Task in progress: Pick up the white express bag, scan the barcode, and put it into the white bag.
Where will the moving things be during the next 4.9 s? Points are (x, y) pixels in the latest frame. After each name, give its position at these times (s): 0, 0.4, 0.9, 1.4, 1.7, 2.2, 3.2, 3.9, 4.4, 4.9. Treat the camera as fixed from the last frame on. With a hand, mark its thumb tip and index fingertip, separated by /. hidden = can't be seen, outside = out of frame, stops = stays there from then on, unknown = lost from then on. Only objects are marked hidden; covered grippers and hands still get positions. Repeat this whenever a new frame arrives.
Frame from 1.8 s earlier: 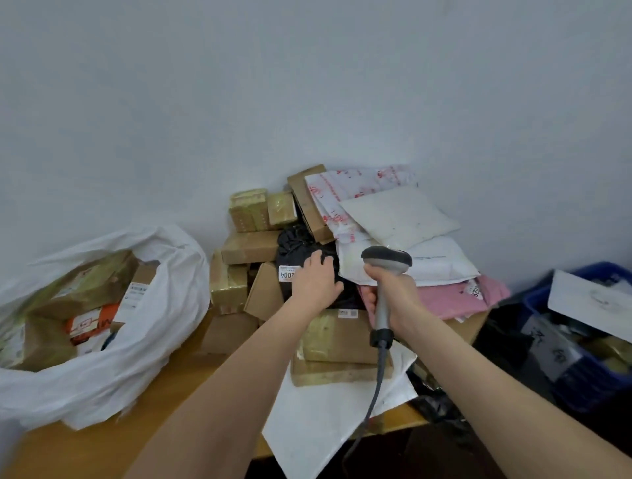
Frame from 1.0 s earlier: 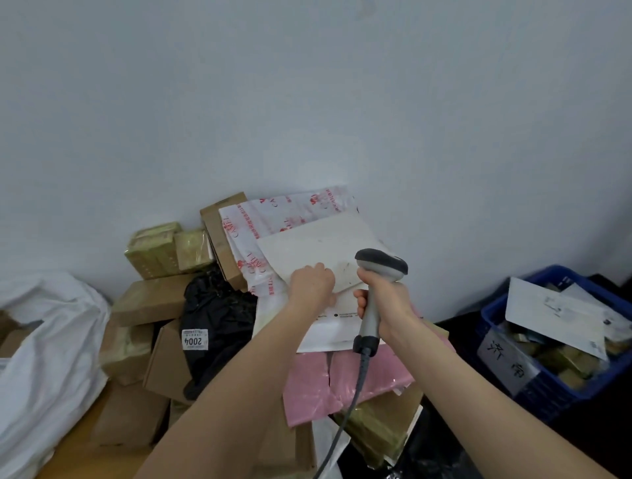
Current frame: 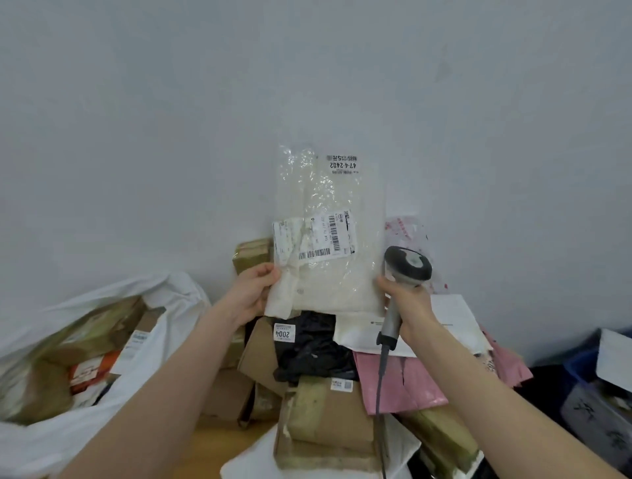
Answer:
grey and black corded barcode scanner: (405, 273) (375, 292) (372, 304) (349, 303) (309, 307) (299, 313) (277, 327) (268, 329) (265, 340) (194, 338)
off-white glossy bubble mailer: (328, 233) (289, 292) (281, 304) (265, 321) (262, 331) (258, 334) (245, 341) (243, 341) (212, 354) (114, 376)
left hand: (280, 273)/(284, 271) (253, 290)/(254, 287) (248, 310)/(249, 302) (228, 323)/(231, 315) (227, 334)/(229, 324) (226, 336)/(227, 327) (214, 342)/(216, 333) (212, 341)/(216, 331) (183, 353)/(181, 347) (80, 381)/(80, 375)
right hand: (373, 281)/(380, 279) (353, 317)/(362, 302) (343, 311)/(357, 307) (325, 315)/(330, 325) (286, 321)/(291, 335) (275, 329)/(280, 345) (251, 338)/(255, 352) (246, 343)/(252, 363) (237, 343)/(241, 352) (164, 339)/(169, 350)

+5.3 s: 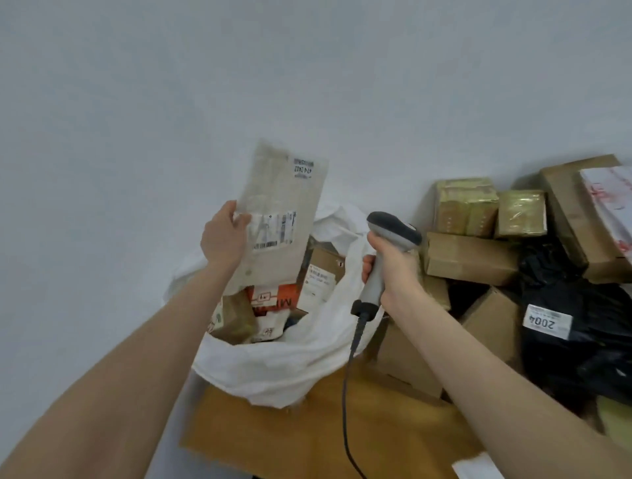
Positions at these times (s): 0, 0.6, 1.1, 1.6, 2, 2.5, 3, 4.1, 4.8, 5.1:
grey and black corded barcode scanner: (392, 238) (355, 236) (317, 245) (291, 251) (317, 244) (455, 323) outside outside outside outside
off-white glossy bubble mailer: (278, 219) (298, 257) (292, 276) (287, 274) (288, 270) (304, 269) stops
white mailer with red CAMEL print: (612, 202) (612, 202) (612, 202) (612, 202) (612, 202) (612, 202) (612, 202) (604, 161) (610, 301) (595, 304)
large white woven sack: (281, 316) (281, 316) (281, 316) (271, 280) (276, 290) stops
left hand: (241, 214)/(239, 221) (284, 221)/(281, 208) (300, 252)/(300, 234) (216, 183)/(219, 177) (267, 233)/(270, 224) (366, 292)/(366, 272) (623, 364)/(614, 328) outside outside outside/(620, 253)
right hand: (365, 236)/(368, 246) (337, 236)/(336, 244) (299, 254)/(308, 250) (277, 259)/(289, 256) (300, 250)/(303, 256) (423, 321)/(419, 332) outside outside outside outside

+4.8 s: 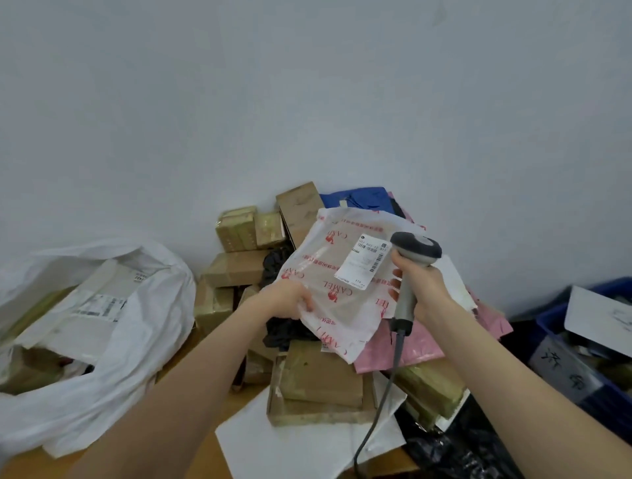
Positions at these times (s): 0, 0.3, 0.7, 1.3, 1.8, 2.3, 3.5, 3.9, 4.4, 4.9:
grey and black corded barcode scanner: (415, 255) (405, 265) (392, 269) (371, 274) (323, 292) (315, 295) (129, 270) (123, 275) (129, 284) (167, 305)
white mailer with red CAMEL print: (341, 277) (339, 278) (341, 289) (302, 295) (276, 291) (272, 291) (60, 268) (123, 318) (132, 322) (85, 309)
left hand: (300, 311)/(312, 308) (304, 258)/(298, 245) (312, 266)/(310, 262) (263, 269)/(261, 272) (237, 288)/(236, 287) (232, 289)/(231, 288) outside (81, 301)/(67, 269) (105, 320)/(85, 284) (130, 317)/(112, 290)
right hand: (388, 251)/(392, 263) (380, 266)/(387, 269) (370, 276)/(375, 278) (346, 280)/(356, 279) (299, 308)/(304, 323) (290, 313)/(294, 326) (106, 275)/(108, 283) (106, 279)/(105, 286) (114, 290)/(114, 295) (143, 311)/(145, 318)

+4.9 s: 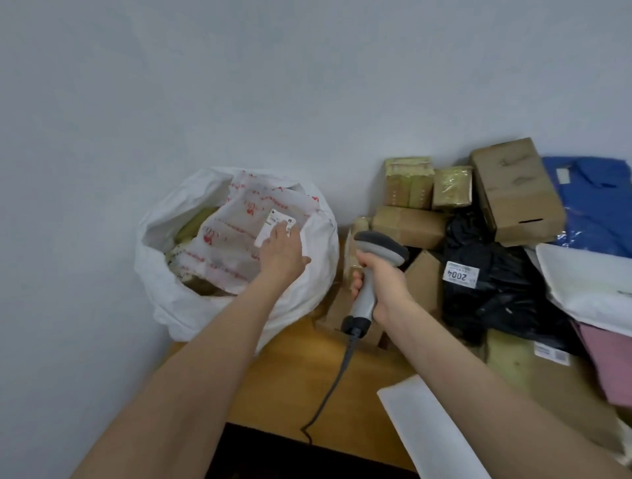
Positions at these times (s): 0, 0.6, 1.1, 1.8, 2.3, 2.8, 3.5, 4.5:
grey and black corded barcode scanner: (379, 255) outside outside outside outside outside outside outside
white padded mailer with yellowish tape: (588, 286) (588, 286) (565, 290) (573, 292) (575, 227) (490, 276) (489, 278) (476, 271)
left hand: (308, 254)/(292, 221) (505, 327)/(482, 282) outside/(555, 247) (612, 299)/(573, 304) (604, 226)/(607, 230) (478, 281)/(482, 275) (478, 278)/(476, 280) (449, 290)/(448, 299)
right hand: (351, 256)/(351, 263) (596, 351)/(603, 362) outside outside outside outside outside (628, 419)/outside

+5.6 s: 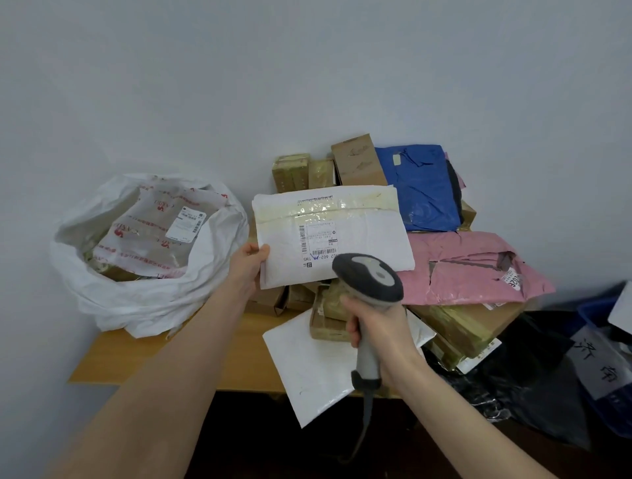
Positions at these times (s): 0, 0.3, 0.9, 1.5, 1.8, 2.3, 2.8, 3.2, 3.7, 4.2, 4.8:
grey and black corded barcode scanner: (368, 286) (320, 264) (225, 212) (215, 203) (230, 214) (227, 219) (149, 151) (175, 170) (184, 177) (172, 175) (149, 202)
white mailer with red CAMEL print: (158, 229) (158, 229) (158, 229) (158, 229) (158, 229) (158, 229) (158, 229) (158, 229) (158, 229) (158, 229) (135, 214)
white padded mailer with yellowish tape: (331, 233) (281, 233) (156, 198) (155, 223) (161, 227) (171, 236) (146, 225) (162, 230) (161, 231) (160, 236) (154, 232)
large white woven sack: (148, 254) (148, 254) (148, 254) (148, 254) (148, 254) (146, 249) (100, 206) (120, 218) (123, 224) (126, 224) (120, 220)
left hand: (267, 246)/(263, 252) (214, 254)/(209, 261) (98, 221)/(92, 226) (131, 238)/(126, 246) (168, 227)/(174, 198) (179, 237)/(181, 212) (151, 215)/(143, 198) (165, 235)/(165, 204) (161, 241)/(157, 209) (165, 242)/(160, 212) (120, 210)/(116, 216)
right hand: (339, 301)/(347, 313) (289, 272)/(293, 282) (204, 219)/(206, 225) (198, 207)/(204, 212) (208, 217)/(230, 223) (210, 228)/(222, 229) (131, 170)/(138, 167) (166, 190)/(168, 186) (169, 187)/(184, 187) (165, 193)/(169, 190) (136, 212)/(154, 210)

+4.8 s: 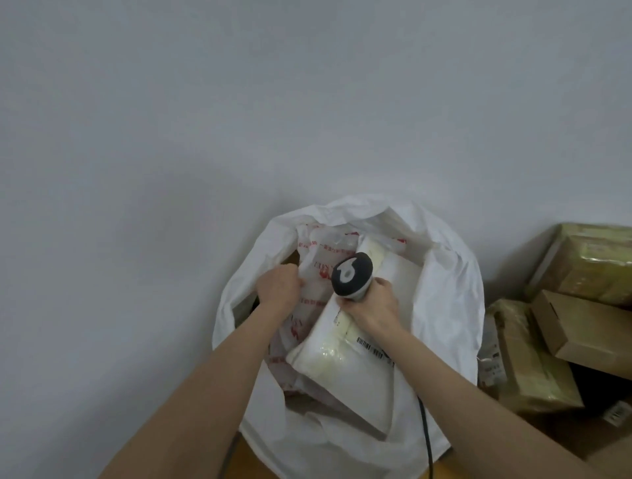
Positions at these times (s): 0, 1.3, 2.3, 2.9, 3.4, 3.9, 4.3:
grey and black corded barcode scanner: (353, 278) (347, 285) (333, 286) (365, 264) (470, 324) (493, 245) (516, 275)
white mailer with red CAMEL print: (316, 281) (299, 300) (293, 296) (315, 296) (326, 314) stops
white padded mailer with yellowish tape: (360, 336) (365, 333) (365, 327) (374, 335) (376, 319) (351, 313) (339, 296)
large white woven sack: (348, 336) (348, 336) (345, 334) (346, 342) (346, 339) (362, 363) (361, 370)
left hand: (298, 274)/(292, 283) (312, 345)/(307, 301) (248, 254)/(249, 243) (283, 264)/(287, 229) (399, 361)/(391, 327) (393, 380)/(356, 316) (360, 361)/(369, 335)
right hand: (337, 296)/(354, 289) (340, 310)/(350, 293) (332, 308)/(340, 292) (349, 283)/(358, 286) (441, 338)/(460, 336) (447, 267)/(470, 263) (470, 300)/(489, 298)

